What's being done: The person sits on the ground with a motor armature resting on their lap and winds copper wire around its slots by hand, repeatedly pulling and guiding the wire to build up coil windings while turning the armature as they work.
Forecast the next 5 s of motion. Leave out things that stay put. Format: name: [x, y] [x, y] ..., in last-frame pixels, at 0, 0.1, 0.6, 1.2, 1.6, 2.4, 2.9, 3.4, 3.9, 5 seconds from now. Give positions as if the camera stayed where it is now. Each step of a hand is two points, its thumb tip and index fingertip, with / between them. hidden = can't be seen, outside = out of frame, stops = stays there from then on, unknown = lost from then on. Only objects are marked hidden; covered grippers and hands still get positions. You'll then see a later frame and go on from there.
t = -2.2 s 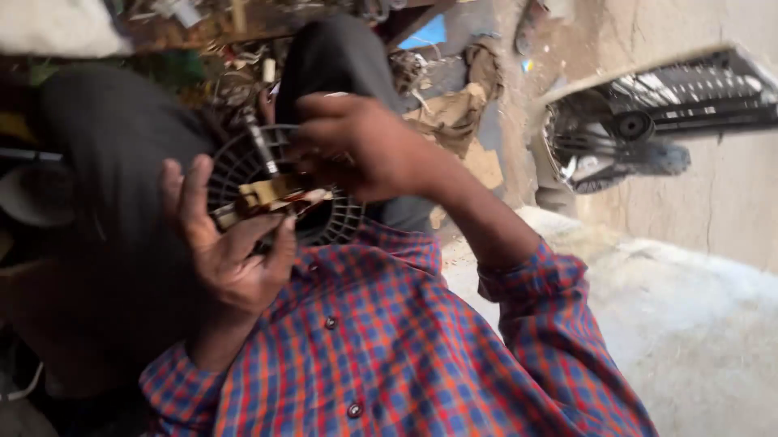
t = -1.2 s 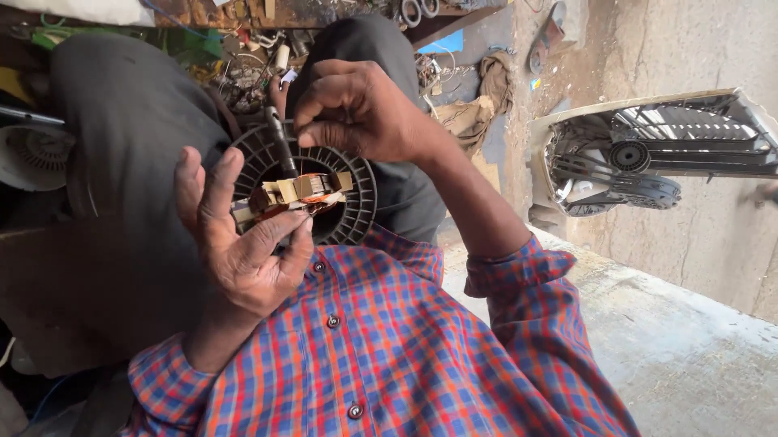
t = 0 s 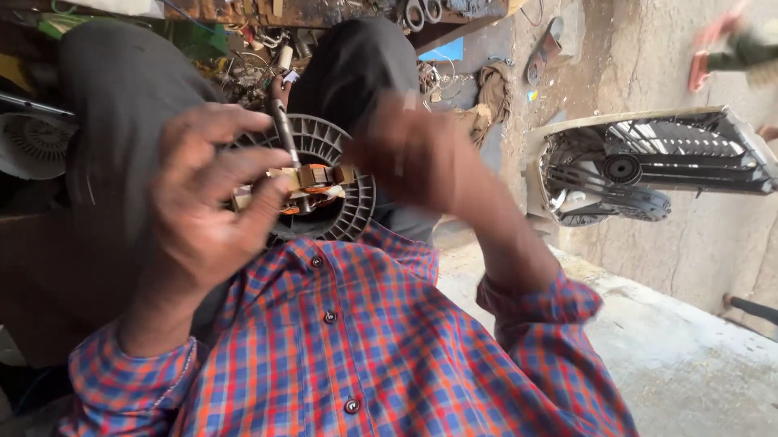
thin copper wire: [338, 168] [332, 133] [345, 181] [317, 141] [367, 114] [320, 170] [340, 230] [341, 106] [334, 200] [375, 116]
left hand: [274, 161]/[265, 149] [274, 143]/[266, 129] [319, 137]/[306, 126] [296, 207]/[287, 206] [307, 199]/[292, 149] [312, 213]/[296, 176] [312, 138]/[304, 129] [313, 155]/[292, 149] [319, 217]/[315, 209] [337, 143]/[315, 129]
right hand: [348, 164]/[349, 150] [343, 105]/[350, 99] [361, 173]/[360, 164] [306, 114]/[317, 101] [386, 42]/[404, 40] [325, 164]/[314, 160] [367, 271]/[357, 258] [353, 76]/[353, 64] [355, 210]/[339, 202] [388, 100]/[386, 96]

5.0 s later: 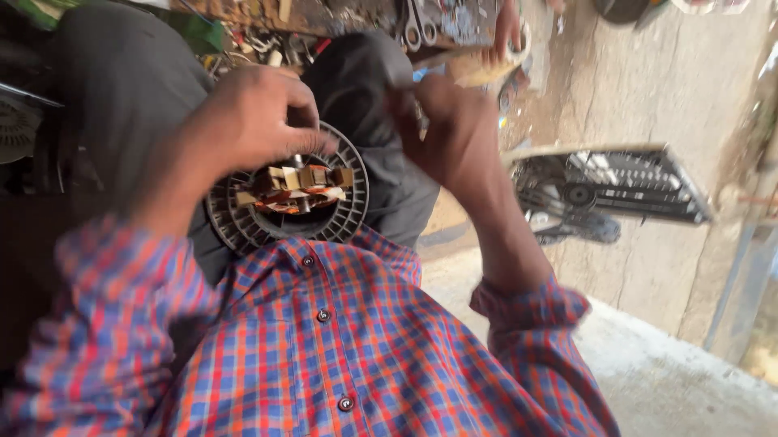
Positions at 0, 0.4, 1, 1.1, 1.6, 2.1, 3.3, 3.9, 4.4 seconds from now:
thin copper wire: [371, 125] [319, 211] [300, 155] [308, 142] [315, 228] [321, 216] [302, 155] [324, 237] [324, 122]
left hand: [331, 148]/[311, 133] [307, 238]/[308, 225] [300, 212]/[288, 211] [291, 205]/[277, 206] [300, 147]/[298, 133] [311, 227]/[318, 208] [301, 220]/[292, 219] [307, 156]/[301, 143] [302, 177]/[288, 172]
right hand: [384, 111]/[383, 107] [349, 227]/[328, 211] [306, 143]/[299, 135] [306, 107]/[302, 99] [347, 257]/[332, 241] [345, 260]/[349, 252] [298, 145]/[296, 135] [349, 265]/[337, 252] [339, 72]/[348, 67]

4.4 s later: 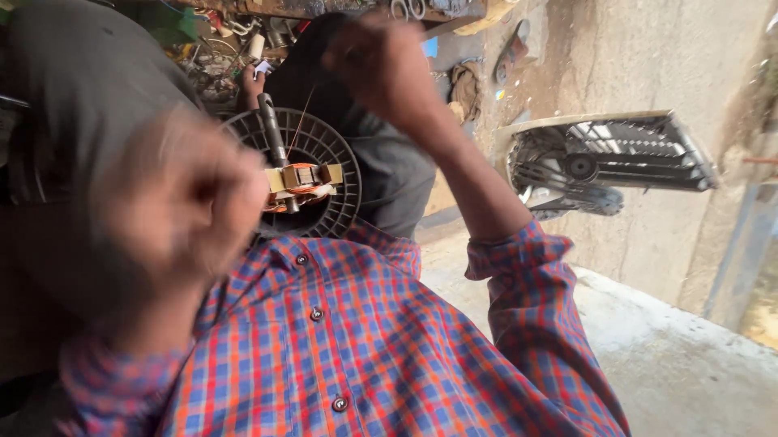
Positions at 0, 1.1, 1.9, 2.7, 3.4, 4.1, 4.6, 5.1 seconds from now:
thin copper wire: [304, 112] [348, 86] [342, 158] [339, 84] [330, 151] [304, 112] [312, 227] [318, 93]
left hand: [282, 173]/[268, 169] [337, 123]/[312, 109] [280, 211]/[284, 203] [334, 193]/[329, 178] [311, 131]/[300, 119] [274, 158]/[256, 148] [284, 159]/[285, 147] [282, 148]/[271, 149]
right hand: [315, 57]/[323, 51] [348, 49]/[354, 42] [360, 155]/[363, 147] [356, 56]/[367, 52] [351, 141]/[342, 136] [303, 64]/[311, 52] [325, 261]/[323, 250] [342, 30]/[338, 29]

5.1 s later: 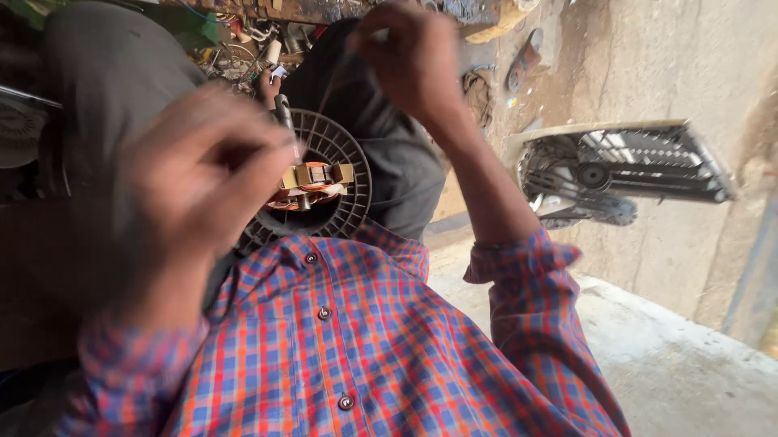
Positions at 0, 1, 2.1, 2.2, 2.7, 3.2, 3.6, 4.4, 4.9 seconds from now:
thin copper wire: [328, 97] [360, 122] [319, 226] [316, 222] [341, 166] [321, 118] [336, 213] [362, 129] [310, 152]
left hand: [292, 151]/[282, 151] [336, 135]/[313, 109] [296, 151]/[290, 139] [287, 202]/[284, 187] [320, 199]/[322, 158] [318, 156]/[297, 150] [303, 134]/[291, 129] [336, 135]/[318, 118] [311, 211]/[302, 204]
right hand: [353, 35]/[349, 34] [388, 106]/[389, 103] [349, 269]/[341, 257] [342, 262]/[327, 245] [360, 157]/[361, 141] [318, 55]/[331, 44] [352, 231]/[345, 220] [372, 96]/[385, 94] [320, 139]/[316, 132]

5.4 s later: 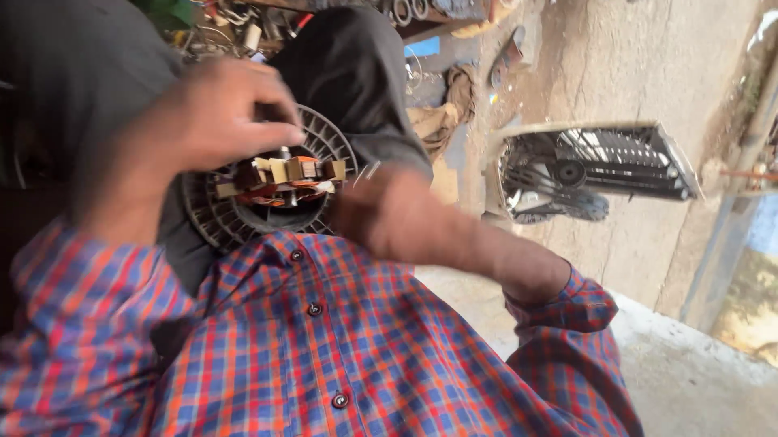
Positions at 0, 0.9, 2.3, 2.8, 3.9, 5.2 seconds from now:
motor armature with steel shaft: [287, 175] [290, 174] [290, 175] [286, 171] [289, 176] [270, 165]
thin copper wire: [321, 211] [320, 213] [295, 133] [340, 171] [321, 221] [306, 109]
left hand: [310, 133]/[303, 119] [305, 127]/[300, 113] [284, 209]/[272, 211] [319, 116]/[305, 99] [312, 143]/[306, 129] [274, 186]/[265, 163]
right hand: [349, 222]/[338, 210] [341, 242]/[333, 227] [295, 126]/[287, 109] [371, 163]/[361, 156] [338, 249]/[329, 241] [350, 88]/[340, 46]

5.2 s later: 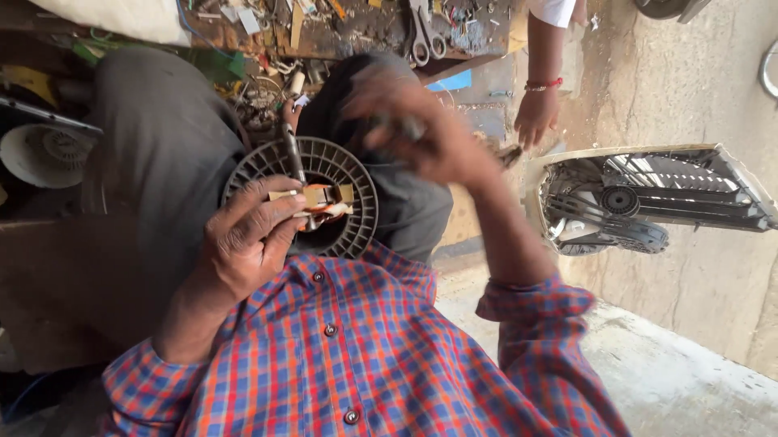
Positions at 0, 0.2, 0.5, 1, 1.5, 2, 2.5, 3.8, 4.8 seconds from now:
thin copper wire: [333, 152] [316, 177] [360, 135] [311, 169] [319, 222] [373, 123] [319, 208] [358, 117] [322, 163]
left hand: [307, 218]/[298, 198] [309, 220]/[296, 191] [338, 154]/[325, 145] [330, 244]/[323, 236] [328, 235]/[330, 225] [344, 153]/[325, 143] [326, 234]/[318, 228] [375, 158]/[346, 145] [314, 222]/[305, 217]
right hand: [372, 131]/[361, 98] [325, 176]/[313, 169] [368, 119]/[372, 116] [314, 168]/[314, 156] [341, 241]/[324, 228] [382, 95]/[386, 94] [336, 218]/[319, 204] [360, 74]/[368, 66] [328, 143]/[323, 135]

